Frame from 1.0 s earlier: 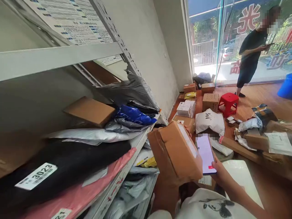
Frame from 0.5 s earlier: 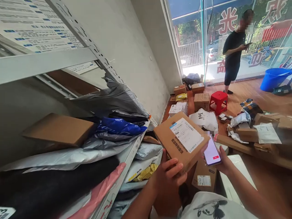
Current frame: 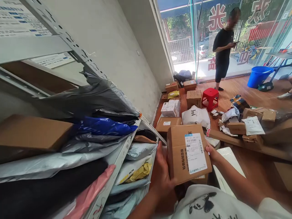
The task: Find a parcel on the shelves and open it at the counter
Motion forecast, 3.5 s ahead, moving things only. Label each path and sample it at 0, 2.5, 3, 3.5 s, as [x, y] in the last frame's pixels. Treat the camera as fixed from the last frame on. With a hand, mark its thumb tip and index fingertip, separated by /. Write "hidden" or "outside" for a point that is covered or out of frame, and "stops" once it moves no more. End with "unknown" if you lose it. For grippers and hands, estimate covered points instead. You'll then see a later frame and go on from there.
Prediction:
smartphone: hidden [165, 175] [167, 169] [171, 161]
right hand: [205, 148]/[197, 138] [169, 171]/[164, 158] [169, 177]/[165, 153] [174, 183]/[169, 147]

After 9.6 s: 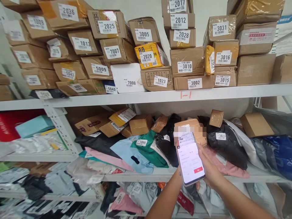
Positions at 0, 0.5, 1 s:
smartphone: [190, 159] [192, 159] [216, 163]
right hand: [195, 149]/[190, 143] [195, 158]/[191, 142] [221, 186]/[213, 148]

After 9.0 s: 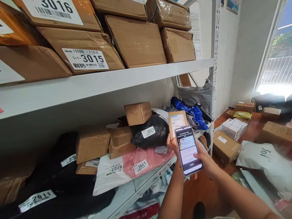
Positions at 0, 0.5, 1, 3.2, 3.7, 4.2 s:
smartphone: [188, 150] [190, 153] [193, 155] [183, 148] [184, 148] [193, 144]
right hand: [191, 157]/[188, 136] [191, 155]/[189, 139] [194, 153]/[189, 144] [183, 164]/[182, 140] [185, 164]/[183, 139] [195, 164]/[192, 136]

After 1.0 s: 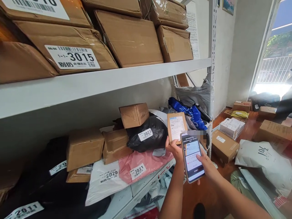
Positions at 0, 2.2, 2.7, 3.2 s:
smartphone: [193, 157] [183, 151] [184, 151] [193, 147]
right hand: [194, 155]/[189, 146] [183, 168]/[182, 142] [185, 168]/[182, 141] [195, 167]/[192, 138]

